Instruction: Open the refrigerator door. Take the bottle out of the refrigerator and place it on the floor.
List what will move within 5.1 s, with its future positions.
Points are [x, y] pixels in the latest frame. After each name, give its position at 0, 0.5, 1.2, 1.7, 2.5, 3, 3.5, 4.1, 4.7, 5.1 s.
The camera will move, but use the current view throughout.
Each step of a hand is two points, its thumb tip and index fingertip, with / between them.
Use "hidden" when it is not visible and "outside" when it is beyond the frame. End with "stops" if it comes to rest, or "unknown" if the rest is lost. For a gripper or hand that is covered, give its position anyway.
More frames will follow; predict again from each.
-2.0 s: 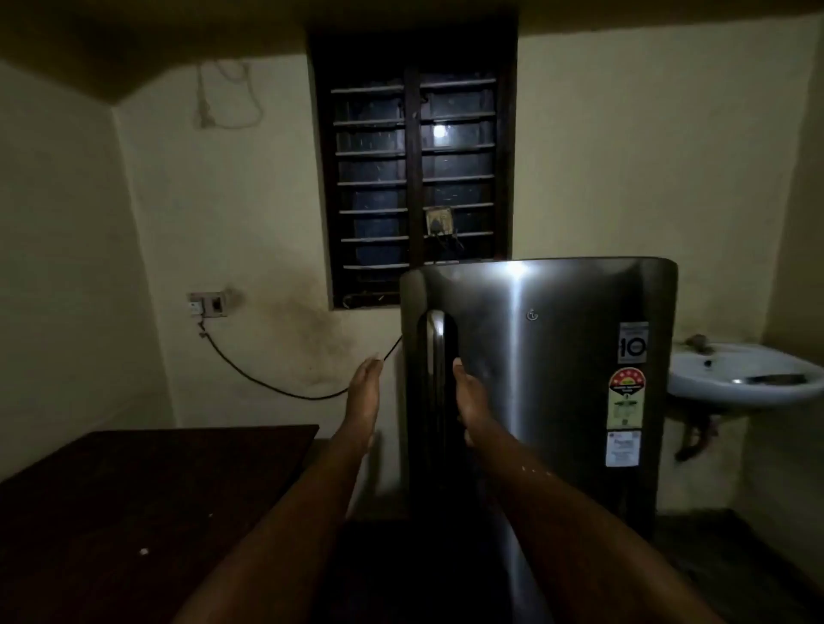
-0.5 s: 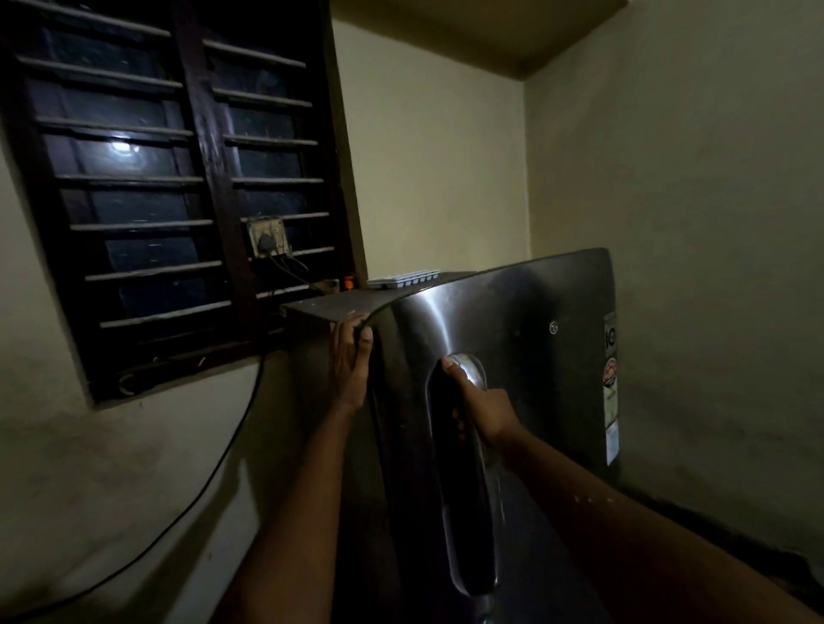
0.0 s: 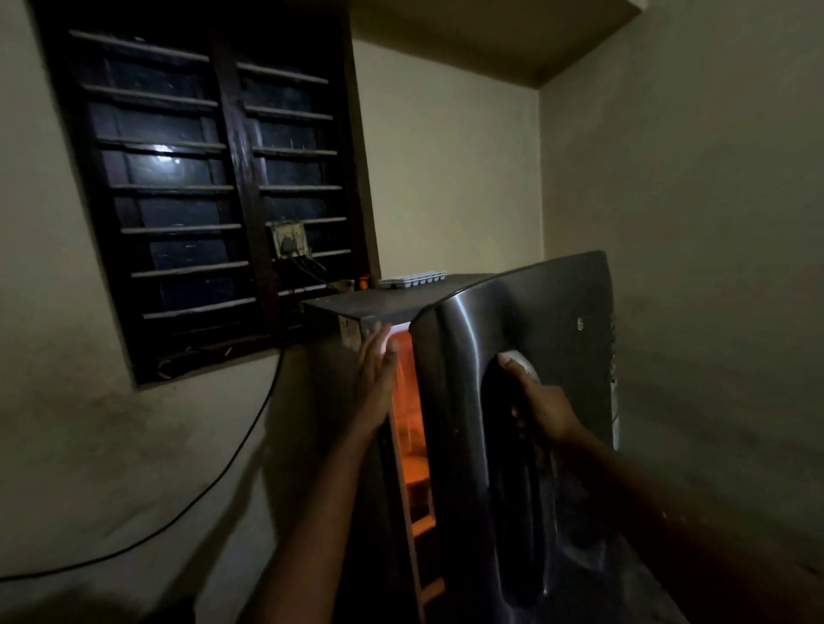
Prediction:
steel refrigerator door: [521, 450] [633, 496] [748, 505] [760, 500] [729, 461] stops
large green plastic bottle: hidden hidden hidden hidden [821, 569] outside outside outside outside outside
left hand: [401, 335]/[389, 324] [700, 459]/[620, 428] outside outside outside/[789, 505] outside/[803, 517] outside/[816, 556] outside/[784, 518] outside outside
right hand: [500, 359]/[495, 399] [771, 394]/[721, 395] outside outside outside outside outside outside outside outside

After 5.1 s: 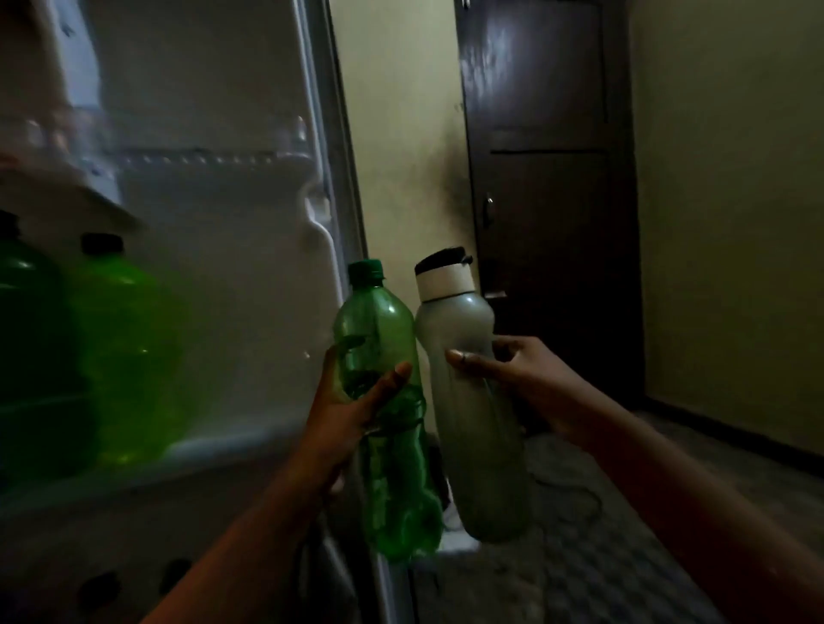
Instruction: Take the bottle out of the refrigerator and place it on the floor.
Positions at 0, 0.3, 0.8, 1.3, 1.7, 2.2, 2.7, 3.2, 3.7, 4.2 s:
large green plastic bottle: [385, 414] [476, 548] outside outside outside outside stops
grey bottle with white collar and black flip cap: [467, 399] [543, 536] outside outside outside outside stops
stainless steel bottle: [298, 474] [298, 474] [298, 474] [298, 474] [298, 474] [298, 474] [298, 474] [320, 602] [314, 610] [381, 600]
clear plastic bottle with dark cap: [248, 590] [248, 590] [248, 590] [248, 590] [248, 590] [248, 590] [248, 590] outside outside [300, 605]
left hand: [413, 382]/[381, 343] [508, 544]/[470, 492] outside outside outside outside outside [270, 555]/[234, 548] [262, 609]/[241, 576] [319, 554]/[325, 524]
right hand: [454, 366]/[456, 357] [522, 522]/[526, 493] outside outside outside outside outside [289, 570]/[329, 534] [304, 578]/[321, 523] [377, 539]/[384, 479]

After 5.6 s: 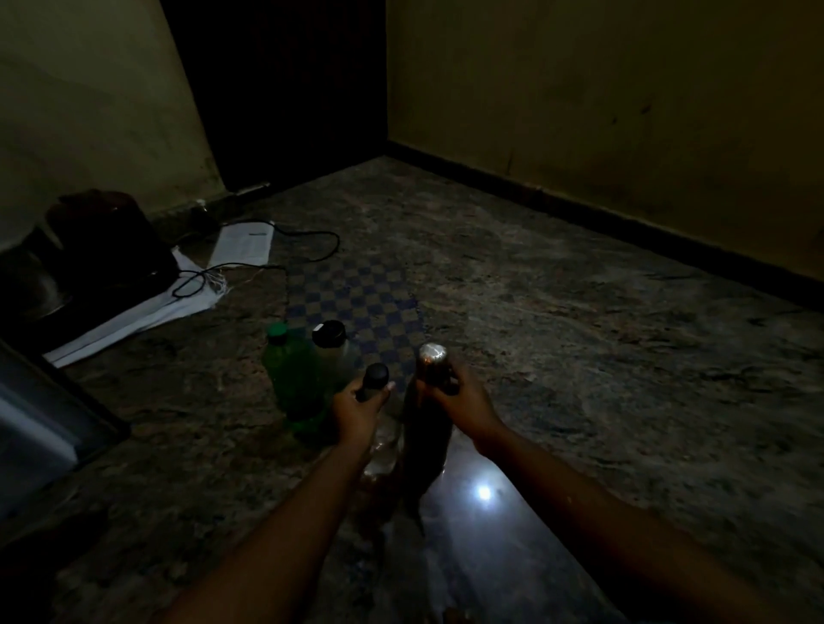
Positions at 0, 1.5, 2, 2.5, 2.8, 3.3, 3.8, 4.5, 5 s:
clear plastic bottle with dark cap: [379, 425] hidden hidden hidden hidden [270, 464] stops
clear plastic bottle with dark cap: outside outside outside hidden hidden outside [214, 469] [225, 441] outside
green plastic bottle with green cap: outside outside outside outside hidden [42, 471] [287, 455] [271, 431] [32, 568]
right hand: [421, 387]/[428, 361] outside outside outside unknown

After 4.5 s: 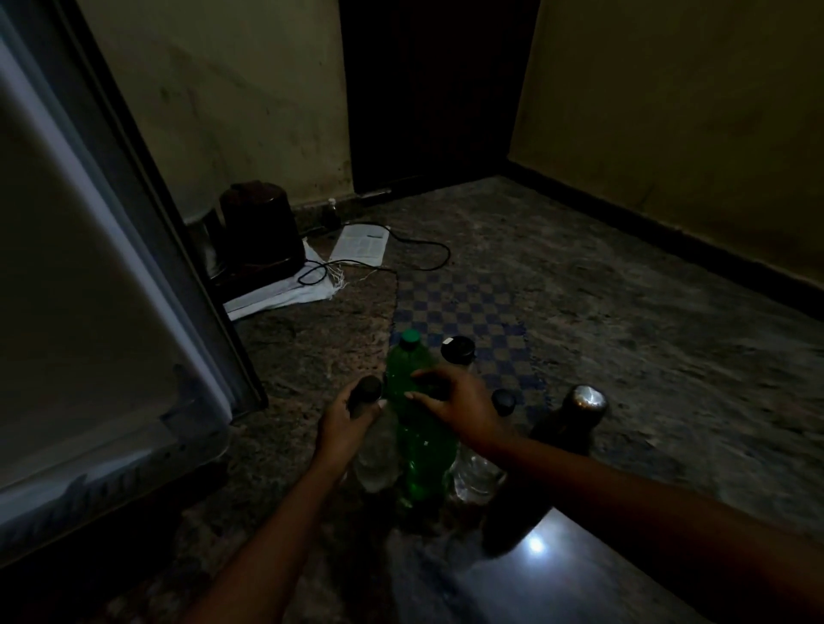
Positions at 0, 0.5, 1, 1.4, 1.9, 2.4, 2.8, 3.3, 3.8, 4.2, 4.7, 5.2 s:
green plastic bottle with green cap: [425, 444] [439, 455] stops
stainless steel bottle: outside outside outside outside outside hidden hidden hidden hidden hidden [430, 482] [585, 526]
lime green bottle with black cap: hidden hidden hidden hidden hidden hidden hidden hidden hidden outside [600, 429] [704, 527]
left hand: [381, 404]/[367, 382] [195, 379]/[192, 354] outside outside unknown
right hand: [406, 396]/[412, 374] [227, 381]/[225, 370] outside outside unknown

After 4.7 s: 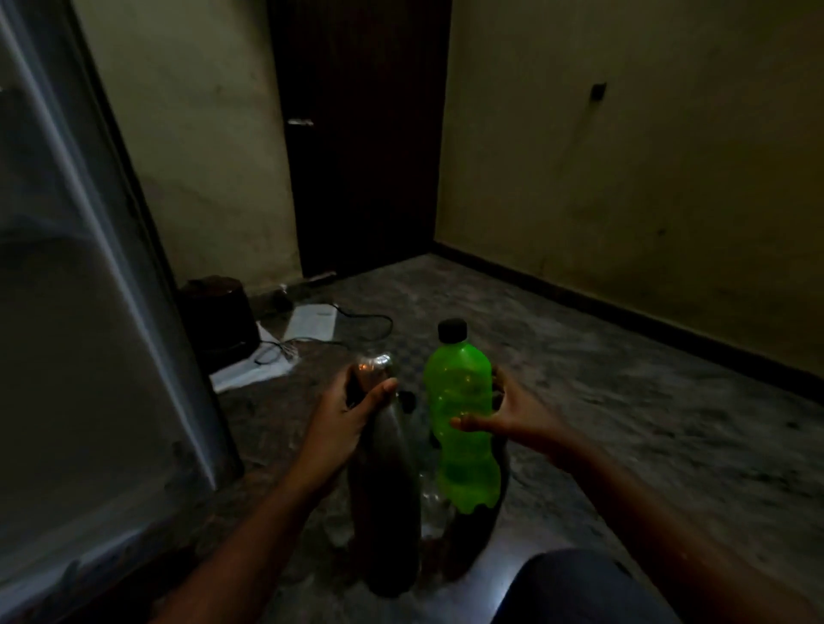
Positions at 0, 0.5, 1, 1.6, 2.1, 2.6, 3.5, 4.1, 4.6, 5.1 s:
stainless steel bottle: [384, 476] [501, 511] [515, 520] [521, 528] [511, 513] hidden hidden hidden hidden hidden
lime green bottle with black cap: [462, 418] [554, 485] [564, 511] [584, 544] [584, 544] hidden hidden hidden hidden hidden
left hand: [400, 390]/[396, 368] [528, 480]/[510, 441] [544, 489]/[526, 451] [521, 491]/[505, 467] [423, 402]/[429, 388] outside unknown
right hand: [458, 432]/[467, 379] [540, 514]/[565, 476] [545, 552]/[574, 513] [580, 568]/[578, 553] [500, 424]/[483, 406] outside unknown

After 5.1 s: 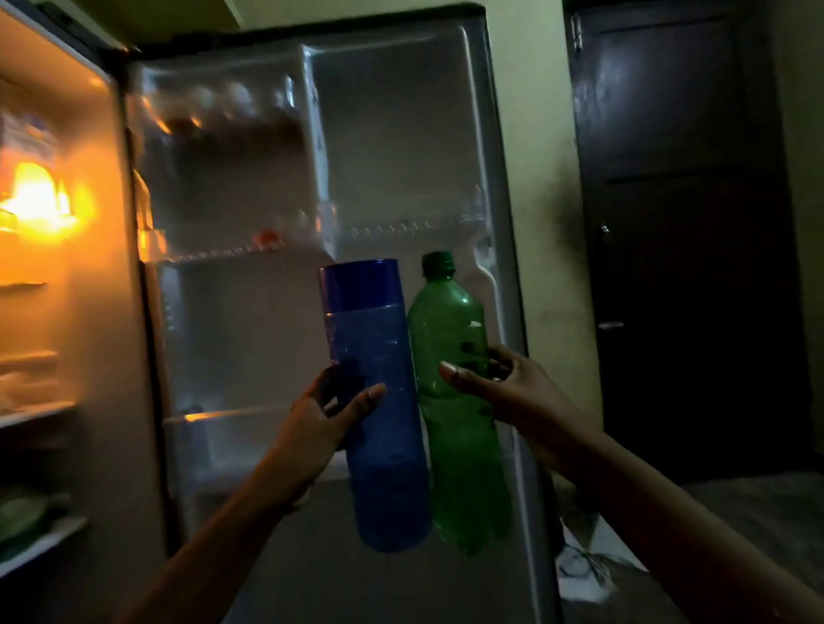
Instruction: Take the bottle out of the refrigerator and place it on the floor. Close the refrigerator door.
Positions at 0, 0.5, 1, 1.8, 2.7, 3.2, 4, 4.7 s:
steel refrigerator door: [335, 354] [335, 354] [335, 354] [335, 354] [335, 354] [335, 354] [335, 354] [346, 281]
blue bottle with wide lid: [377, 405] outside [624, 570] outside outside outside stops
dark green plastic bottle: [458, 403] outside [685, 578] outside outside outside stops
left hand: [374, 390]/[366, 355] outside/[527, 569] [655, 576]/[593, 527] outside/[571, 616] outside/[576, 622] [635, 601]/[614, 602] [605, 234]/[578, 261] [510, 85]/[476, 103]
right hand: [446, 377]/[447, 351] [617, 611]/[633, 555] [661, 562]/[685, 533] outside/[639, 603] outside [676, 604]/[671, 608] [680, 256]/[657, 287] [506, 134]/[508, 192]

